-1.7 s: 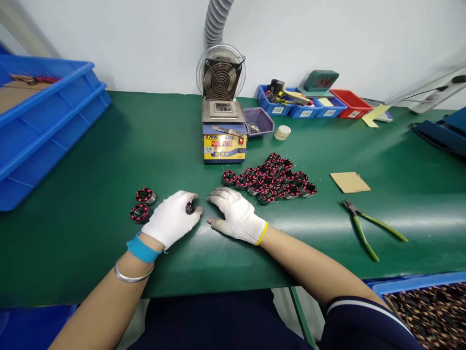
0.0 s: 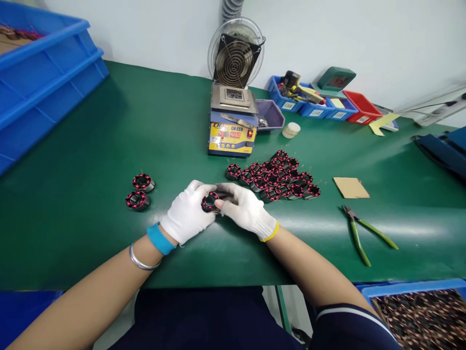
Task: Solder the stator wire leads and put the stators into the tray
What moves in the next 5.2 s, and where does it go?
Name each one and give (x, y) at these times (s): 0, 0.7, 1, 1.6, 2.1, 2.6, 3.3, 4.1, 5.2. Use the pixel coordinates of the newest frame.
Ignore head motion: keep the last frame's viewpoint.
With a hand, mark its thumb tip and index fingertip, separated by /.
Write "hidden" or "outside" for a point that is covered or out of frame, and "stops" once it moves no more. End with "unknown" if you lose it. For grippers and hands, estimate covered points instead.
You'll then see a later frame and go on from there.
black and red wound stator: (210, 202) (222, 192) (222, 196) (223, 190) (225, 189) (240, 119) (238, 71) (183, 163) (239, 88)
left hand: (212, 207)/(215, 189) (209, 203)/(209, 207) (212, 195)/(209, 198) (214, 195)/(209, 202) (214, 202)/(208, 211) (222, 209)/(217, 207) (222, 214)/(221, 204) (188, 175)/(184, 159) (215, 202)/(208, 172)
right hand: (217, 198)/(213, 190) (222, 194)/(225, 180) (220, 197)/(222, 182) (223, 192)/(226, 177) (225, 191)/(228, 176) (242, 121)/(245, 110) (237, 86)/(239, 75) (185, 155)/(186, 163) (240, 88)/(244, 80)

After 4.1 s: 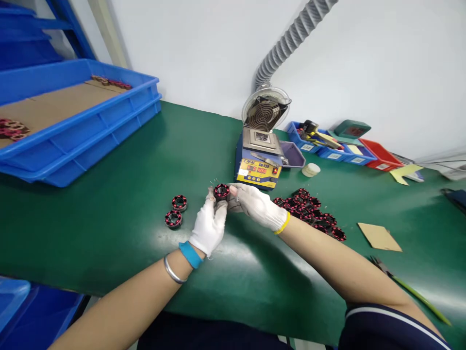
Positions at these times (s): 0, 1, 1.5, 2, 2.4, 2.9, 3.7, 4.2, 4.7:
black and red wound stator: (221, 192) (269, 133) (270, 131) (281, 164) (289, 190) hidden hidden hidden hidden
black and red wound stator: (179, 203) (179, 203) (179, 203) (179, 203) hidden hidden (210, 212) stops
thin metal scraper blade: (264, 158) (264, 158) (264, 158) (264, 158) (264, 158) (264, 158) (269, 155) (273, 152) (283, 157)
left hand: (222, 202)/(217, 187) (241, 231)/(237, 201) (241, 231)/(237, 202) (234, 218)/(227, 193) (215, 201)/(196, 181) (209, 211)/(216, 192) (213, 220)/(211, 198) (216, 222)/(215, 200) (215, 219)/(211, 205)
right hand: (225, 186)/(222, 191) (269, 133)/(273, 127) (269, 131)/(273, 126) unknown

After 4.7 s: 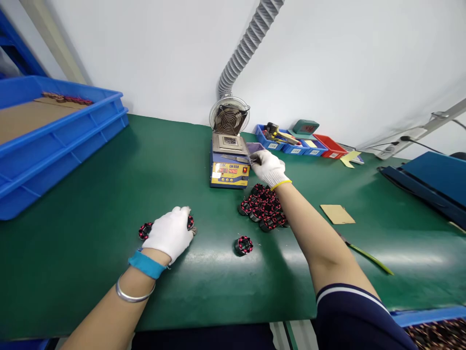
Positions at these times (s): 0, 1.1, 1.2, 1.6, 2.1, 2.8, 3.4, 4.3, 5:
black and red wound stator: (189, 222) (217, 236) (216, 237) (220, 229) (227, 225) (230, 163) (232, 128) (199, 197) (221, 179)
thin metal scraper blade: (251, 157) (236, 158) stops
left hand: (193, 225)/(189, 211) (219, 238)/(220, 213) (220, 238)/(221, 214) (217, 237)/(221, 232) (198, 208)/(202, 218) (231, 240)/(221, 238) (230, 241)/(221, 236) (207, 213)/(197, 197) (216, 222)/(203, 199)
right hand: (254, 163)/(252, 158) (218, 240)/(221, 224) (217, 241)/(221, 225) (226, 236)/(226, 219) (228, 231)/(231, 215) unknown

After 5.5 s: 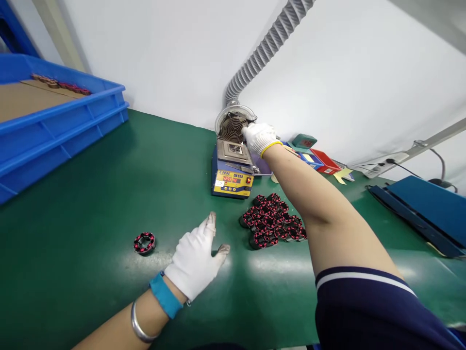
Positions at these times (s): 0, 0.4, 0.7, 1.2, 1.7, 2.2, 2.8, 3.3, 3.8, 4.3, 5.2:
black and red wound stator: (238, 150) (243, 129) (253, 134) (244, 137) (255, 144) (244, 145) (245, 144) (247, 148) (238, 219) (238, 223) hidden
black and red wound stator: (145, 243) (145, 243) (145, 243) (145, 243) (145, 243) (145, 243) (145, 243) (145, 243) (145, 243) (145, 243) (210, 236)
left hand: (220, 244)/(210, 213) (220, 245)/(213, 215) (221, 246)/(213, 216) (220, 246)/(213, 217) (221, 248)/(215, 218) (221, 250)/(216, 220) (221, 250)/(216, 219) (221, 247)/(215, 218) (213, 227)/(195, 199) (176, 242)/(147, 214) (212, 241)/(210, 228)

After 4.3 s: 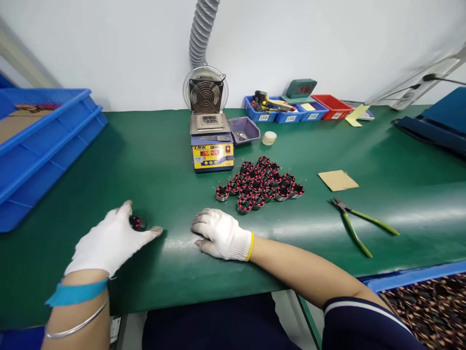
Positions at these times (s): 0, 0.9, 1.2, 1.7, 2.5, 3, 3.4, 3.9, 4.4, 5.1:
black and red wound stator: (136, 224) (196, 210) (200, 213) (204, 213) (206, 208) (208, 205) (222, 138) (209, 97) (206, 95) (174, 183)
left hand: (161, 220)/(134, 202) (199, 214)/(198, 204) (203, 216)/(198, 203) (199, 217)/(203, 202) (182, 205)/(179, 216) (167, 196)/(171, 207) (202, 204)/(202, 203) (204, 209)/(205, 202) (201, 204)/(201, 197) (175, 191)/(168, 175)
right hand: (196, 245)/(191, 232) (206, 215)/(204, 189) (211, 211)/(209, 208) (207, 215)/(205, 197) (206, 210)/(209, 194) (208, 207)/(211, 192) (225, 142)/(227, 126) (213, 114)/(211, 102) (208, 107)/(207, 97) unknown

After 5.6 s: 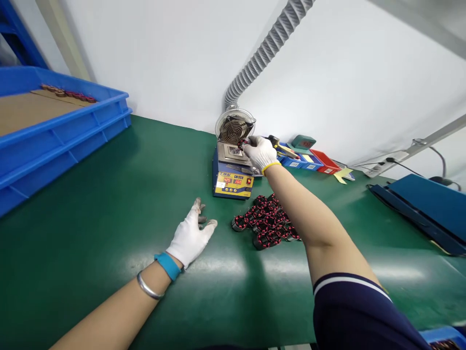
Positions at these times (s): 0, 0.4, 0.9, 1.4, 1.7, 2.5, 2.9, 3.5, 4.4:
black and red wound stator: (244, 144) (242, 145) (244, 143) (247, 141) (256, 194) hidden hidden hidden hidden
bunch of black and red stators: (267, 226) (267, 226) (267, 226) (267, 226) (267, 226) (278, 236) (283, 240) (279, 249) (277, 256)
left hand: (213, 220)/(199, 198) (213, 222)/(201, 200) (214, 222)/(202, 201) (214, 223)/(201, 200) (219, 228)/(203, 202) (269, 259)/(272, 216) (277, 260)/(272, 226) (270, 261)/(273, 222) (263, 271)/(265, 229)
right hand: (242, 147)/(244, 141) (241, 147)/(243, 142) (242, 146)/(246, 139) (247, 142)/(250, 138) (256, 195)/(250, 187) (283, 270)/(306, 233) (281, 263)/(288, 225) (270, 279)/(284, 231) (266, 280)/(277, 238)

